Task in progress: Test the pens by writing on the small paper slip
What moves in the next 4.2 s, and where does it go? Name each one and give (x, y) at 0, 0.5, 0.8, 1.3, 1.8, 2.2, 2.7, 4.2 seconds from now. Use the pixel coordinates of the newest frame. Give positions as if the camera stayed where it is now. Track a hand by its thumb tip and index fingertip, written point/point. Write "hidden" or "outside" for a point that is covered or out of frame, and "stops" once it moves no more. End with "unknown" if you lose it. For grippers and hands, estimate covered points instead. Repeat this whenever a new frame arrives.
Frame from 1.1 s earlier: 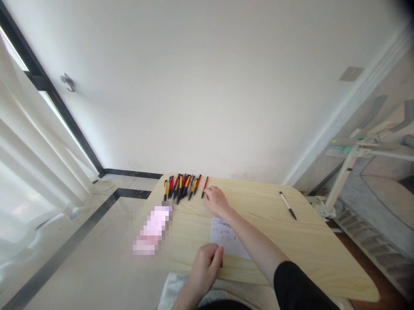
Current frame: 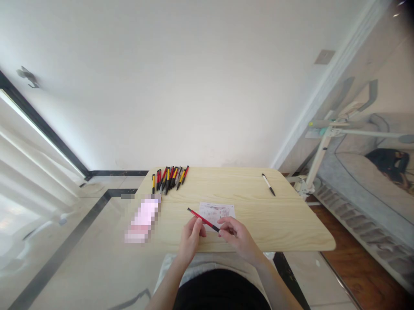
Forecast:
right hand: (222, 232)/(219, 225) (223, 234)/(219, 230) (221, 231)/(218, 240) (220, 226)/(219, 243) (218, 225)/(218, 242) (217, 224)/(219, 242) (216, 229)/(218, 247) (217, 233)/(214, 246)

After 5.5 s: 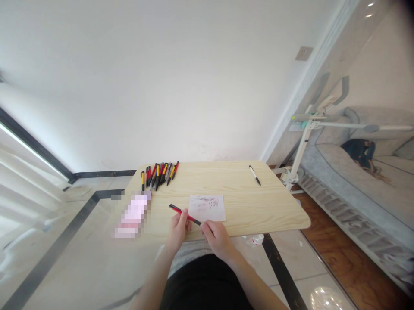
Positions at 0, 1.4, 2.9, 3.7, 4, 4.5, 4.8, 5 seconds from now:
right hand: (203, 224)/(202, 236) (203, 228)/(202, 235) (206, 213)/(205, 224) (206, 212)/(203, 221) (206, 212)/(204, 223) (205, 213)/(203, 222) stops

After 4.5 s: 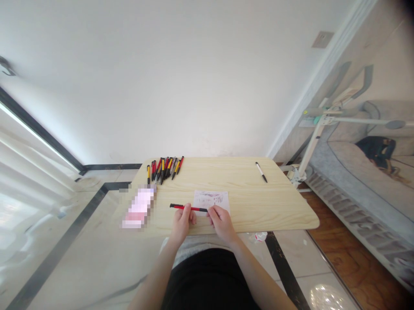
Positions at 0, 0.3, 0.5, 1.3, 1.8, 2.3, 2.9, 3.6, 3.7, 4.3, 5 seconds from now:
left hand: (189, 203)/(190, 221) (189, 203)/(190, 221) (189, 204)/(190, 222) (191, 207)/(189, 205) (190, 207)/(187, 206) (189, 206)/(186, 204) (189, 205)/(188, 204) (194, 212)/(191, 206) (196, 213)/(193, 208) (198, 215)/(195, 209) (198, 211)/(198, 209)
right hand: (210, 209)/(207, 217) (210, 209)/(207, 217) (209, 210)/(206, 216) (206, 213)/(205, 220) (204, 215)/(203, 222) stops

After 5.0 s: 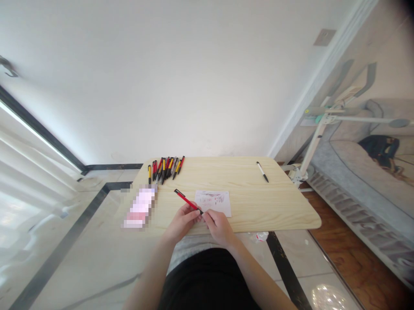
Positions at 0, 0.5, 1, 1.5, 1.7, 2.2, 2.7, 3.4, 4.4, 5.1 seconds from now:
left hand: (199, 211)/(199, 209) (189, 202)/(193, 202) (190, 203)/(191, 204) (190, 203)/(192, 203) (190, 203)/(192, 203) (192, 203)/(193, 203) (191, 203)/(192, 202) (195, 206)/(196, 219) (193, 206)/(193, 224) (196, 206)/(199, 221)
right hand: (205, 215)/(205, 225) (205, 214)/(206, 224) (205, 214)/(205, 223) (207, 214)/(205, 222) (206, 214)/(204, 219) (207, 214)/(206, 215) (211, 209)/(207, 216) stops

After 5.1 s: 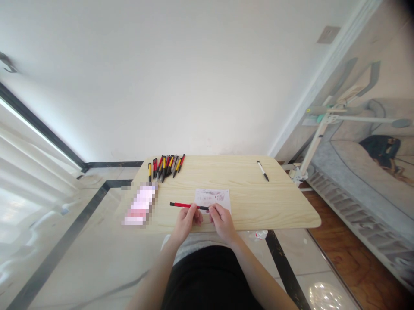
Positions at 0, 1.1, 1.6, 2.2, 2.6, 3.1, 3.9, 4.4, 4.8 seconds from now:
left hand: (196, 204)/(199, 219) (199, 207)/(202, 213) (201, 208)/(202, 210) (204, 212)/(200, 211) (203, 213)/(200, 214) (203, 214)/(201, 212) (204, 212)/(201, 217) (204, 214)/(199, 217) (203, 214)/(198, 217)

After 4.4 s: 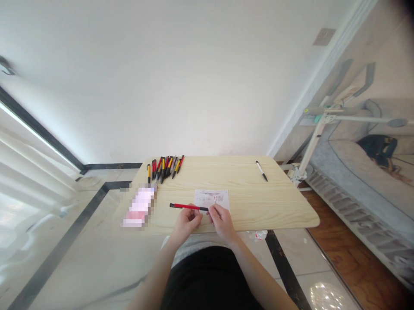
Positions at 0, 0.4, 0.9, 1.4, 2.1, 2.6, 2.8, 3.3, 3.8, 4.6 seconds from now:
left hand: (203, 214)/(198, 218) (202, 215)/(197, 218) (197, 209)/(198, 222) (192, 205)/(193, 218) (193, 206)/(191, 220) (193, 206)/(190, 223) (193, 206)/(190, 223) (193, 206)/(190, 224) (191, 206)/(194, 219) (191, 205)/(191, 219)

